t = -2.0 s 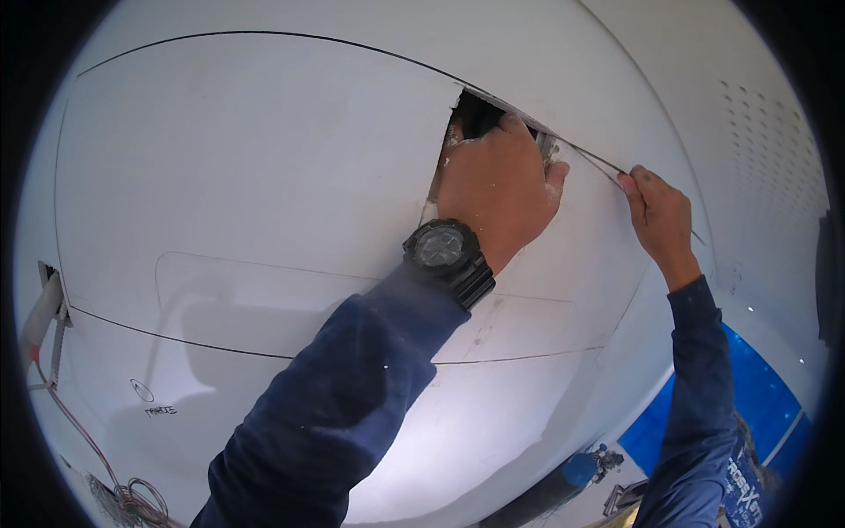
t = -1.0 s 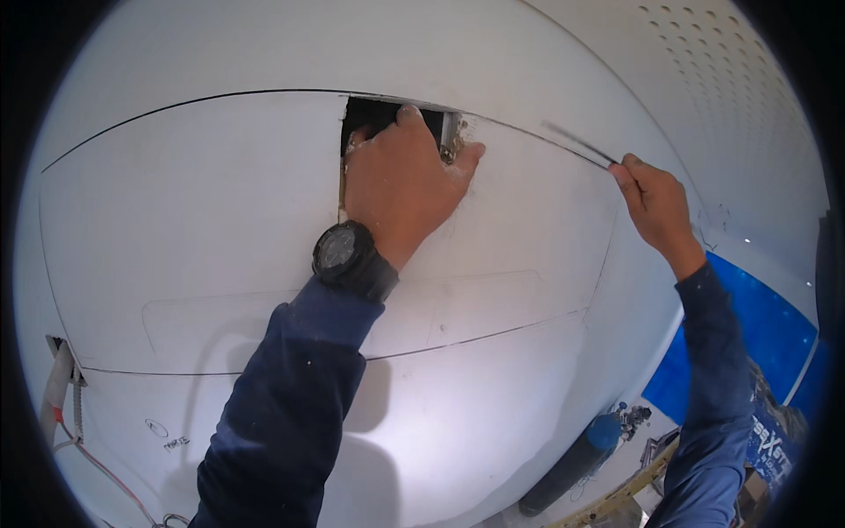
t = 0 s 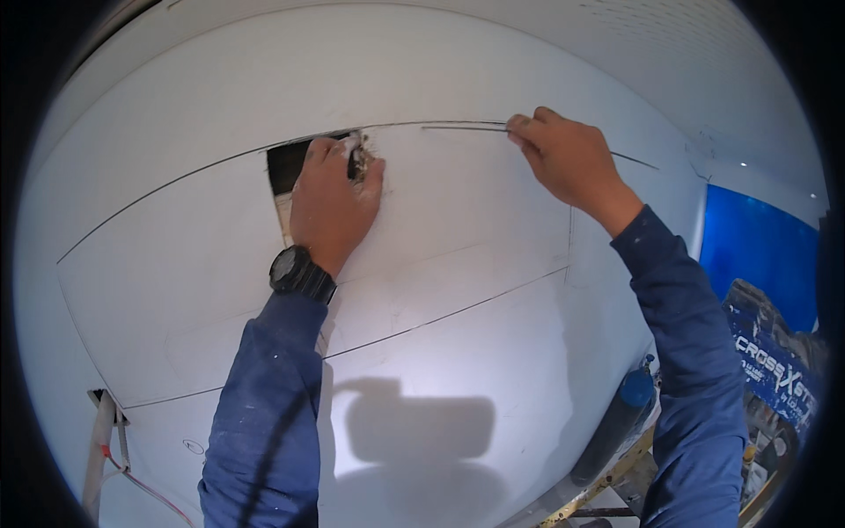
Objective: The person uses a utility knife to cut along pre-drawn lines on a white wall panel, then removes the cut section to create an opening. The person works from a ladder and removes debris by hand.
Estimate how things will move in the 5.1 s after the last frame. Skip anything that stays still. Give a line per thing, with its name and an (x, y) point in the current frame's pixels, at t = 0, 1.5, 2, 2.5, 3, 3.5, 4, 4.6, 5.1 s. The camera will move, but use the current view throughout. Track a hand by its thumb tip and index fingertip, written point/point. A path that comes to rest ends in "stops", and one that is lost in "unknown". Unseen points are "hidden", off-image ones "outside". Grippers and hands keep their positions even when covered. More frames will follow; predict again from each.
hacksaw blade: (535, 133) (562, 123) (521, 136) (492, 189) (446, 250) (373, 302) (386, 284) (360, 192) (355, 196)
left hand: (375, 163)/(352, 144) (357, 167)/(356, 157) (343, 167)/(362, 157) (374, 230)/(342, 185) (397, 328)/(374, 279) (314, 304)/(288, 267) (318, 281)/(301, 235) (346, 260)/(323, 225) (351, 245)/(322, 219)
right hand: (524, 133)/(516, 126) (546, 126)/(536, 122) (531, 141)/(526, 136) (493, 194)/(492, 188) (446, 257)/(448, 255) (374, 305)/(379, 308) (385, 289)/(393, 293) (343, 205)/(355, 186) (340, 200)/(349, 184)

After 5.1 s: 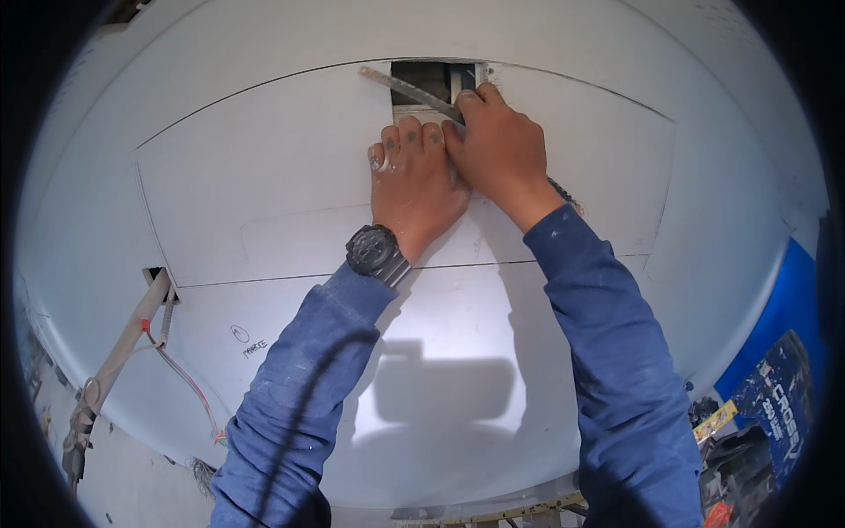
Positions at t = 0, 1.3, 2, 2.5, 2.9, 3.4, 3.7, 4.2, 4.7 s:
hacksaw blade: (470, 124) (487, 105) (448, 111) (444, 130) (427, 127) (421, 124) (415, 115) (427, 199) (440, 290)
broken drywall piece: (420, 119) (420, 119) (427, 121) (423, 118) (425, 130) (424, 134) (420, 132) (419, 143) (421, 241)
left hand: (457, 168)/(433, 138) (417, 128)/(419, 111) (430, 134)/(424, 128) (429, 140)/(422, 134) (424, 139)/(419, 132) (422, 137)/(422, 131) (426, 135)/(423, 122) (424, 131)/(421, 121) (427, 283)/(445, 273)
right hand: (455, 124)/(465, 111) (473, 113)/(476, 105) (453, 128)/(445, 121) (458, 136)/(442, 123) (440, 169)/(444, 132) (439, 161)/(443, 145) (440, 146)/(446, 140) (424, 152)/(428, 140) (455, 280)/(449, 254)

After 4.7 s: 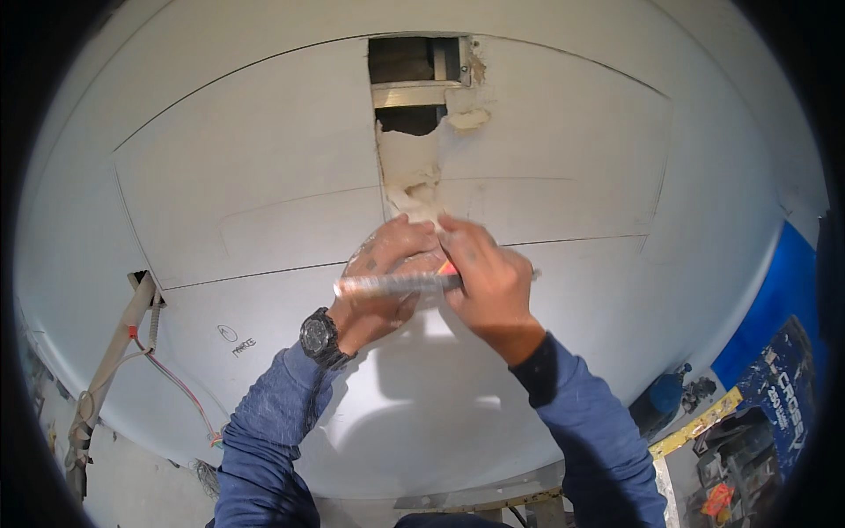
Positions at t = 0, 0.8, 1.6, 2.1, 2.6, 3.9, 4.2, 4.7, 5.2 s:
hacksaw blade: (438, 281) (525, 385) (557, 401) (557, 390) (550, 391) (549, 426) (534, 434) (550, 425) (551, 434)
drywall piece with torn paper strip: (409, 158) (417, 177) (401, 163) (398, 159) (394, 166) (412, 195) (411, 187) (429, 194) (419, 203)
left hand: (424, 275)/(443, 264) (418, 194)/(410, 147) (437, 176)/(411, 156) (438, 187)/(402, 162) (430, 187)/(403, 131) (467, 185)/(421, 149) (460, 193)/(422, 169) (462, 179)/(422, 165) (444, 247)/(436, 221)
right hand: (453, 270)/(446, 243) (500, 389)/(510, 381) (538, 383)/(536, 389) (535, 373)/(532, 381) (533, 369)/(523, 379) (531, 425)/(544, 432) (521, 439)/(537, 439) (533, 429)/(549, 434) (535, 440)/(550, 442)

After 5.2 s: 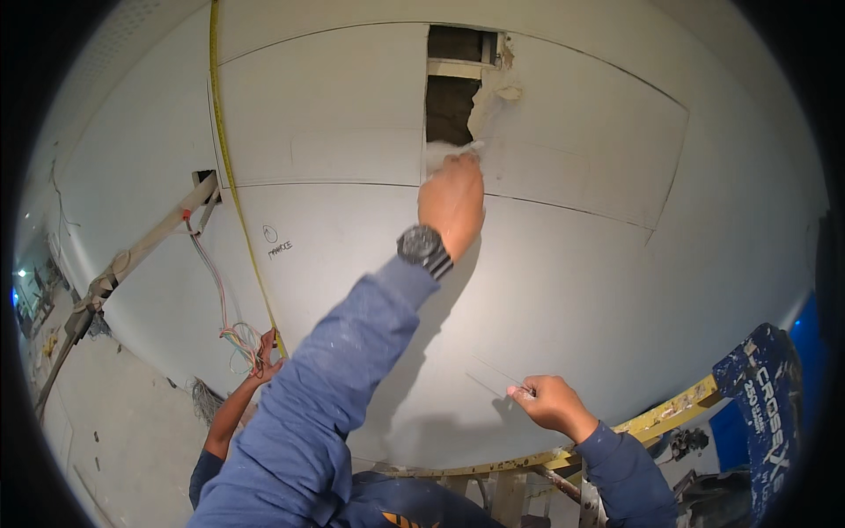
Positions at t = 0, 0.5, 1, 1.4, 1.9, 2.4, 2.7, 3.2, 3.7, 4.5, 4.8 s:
hacksaw blade: (528, 391) (529, 399) (523, 401) (521, 399) (523, 403) (520, 403) (518, 402) (518, 404) (519, 410) (528, 373) (527, 212)
drywall piece with torn paper strip: (453, 153) (441, 272) (322, 183) (442, 373) hidden hidden hidden hidden hidden hidden hidden
drywall chunk with mesh tape: (488, 106) (488, 106) (488, 106) (488, 106) (488, 101) (488, 100) (494, 89) (514, 108) (472, 146) (459, 120) (462, 123)
left hand: (466, 191)/(463, 169) (428, 286)/(434, 274) (350, 176)/(341, 170) (447, 244)/(437, 219) (507, 119)/(488, 118) (503, 112)/(471, 117) (515, 99)/(484, 108) (497, 119)/(492, 116) (481, 134)/(471, 152) (474, 118)/(451, 136) (472, 121)/(457, 123)
right hand: (512, 390)/(526, 401) (508, 398)/(524, 404) (506, 401)/(522, 408) (507, 403)/(523, 408) (505, 406)/(522, 412) (503, 409)/(519, 410) (503, 408)/(519, 408) (502, 409)/(518, 409) (501, 414)/(516, 415) (527, 378)/(521, 370) (530, 214)/(521, 214)

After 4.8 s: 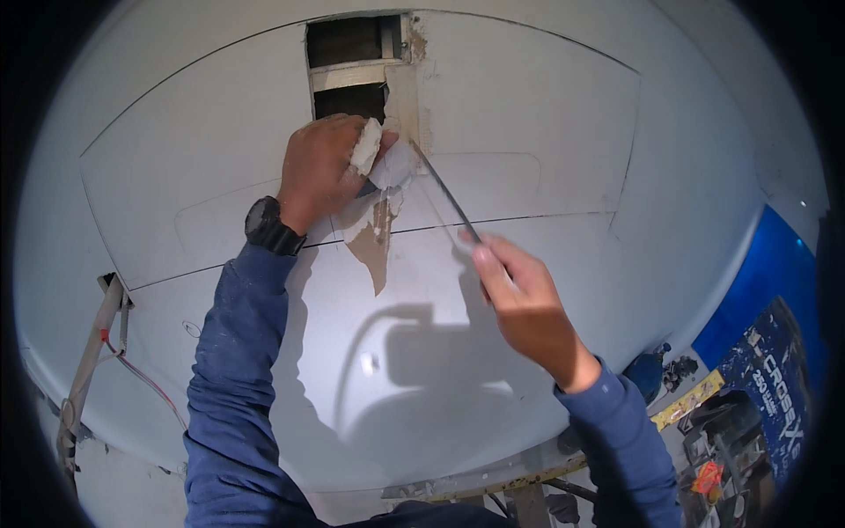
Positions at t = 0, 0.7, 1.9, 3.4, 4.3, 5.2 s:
hacksaw blade: (478, 243) (433, 201) (456, 315) (527, 131) (540, 160) (465, 161)
drywall chunk with mesh tape: (370, 148) (362, 162) (317, 390) hidden hidden hidden
brown-backed drywall scrap: hidden hidden (412, 122) (437, 110) (445, 125) (403, 163)
left hand: (384, 139)/(364, 145) (377, 143)/(360, 152) (329, 356)/(327, 326) (438, 121)/(431, 119) (425, 141)/(414, 139) (405, 168)/(402, 146)
right hand: (484, 249)/(469, 244) (437, 213)/(439, 219) (455, 315)/(454, 328) (524, 134)/(530, 152) (534, 161)/(543, 177) (463, 166)/(473, 173)

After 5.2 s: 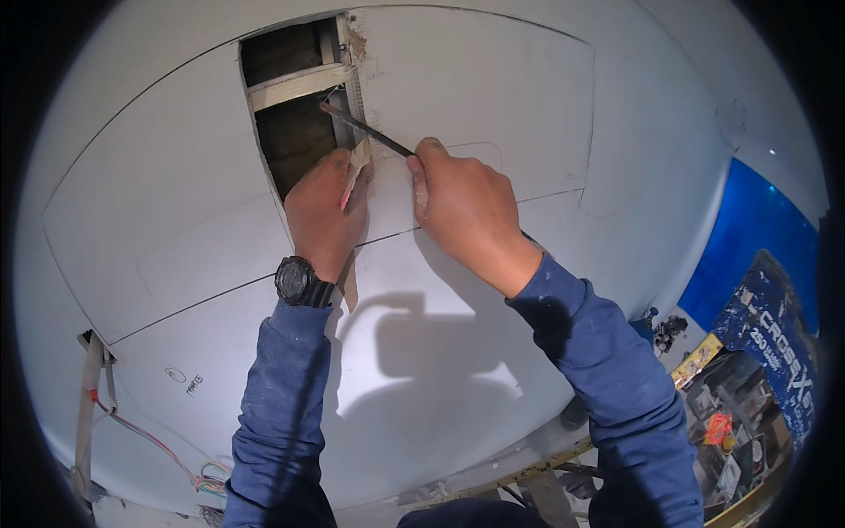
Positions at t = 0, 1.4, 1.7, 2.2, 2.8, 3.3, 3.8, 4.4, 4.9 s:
hacksaw blade: (417, 160) (463, 259) (446, 278) (456, 276) (405, 297) (397, 284) (416, 265) (426, 323) (409, 343)
left hand: (358, 177)/(351, 155) (408, 384)/(401, 340) (337, 297)/(312, 262) (358, 294)/(322, 253) (339, 294)/(322, 272) (332, 287)/(327, 270) (337, 278)/(334, 264) (430, 371)/(444, 374) (391, 365)/(417, 373)
right hand: (416, 165)/(428, 171) (463, 261)/(469, 286) (441, 279)/(459, 292) (453, 276)/(459, 288) (401, 306)/(405, 290) (371, 290)/(363, 264) (379, 273)/(390, 259) (426, 283)/(427, 283) (432, 259)/(424, 279)

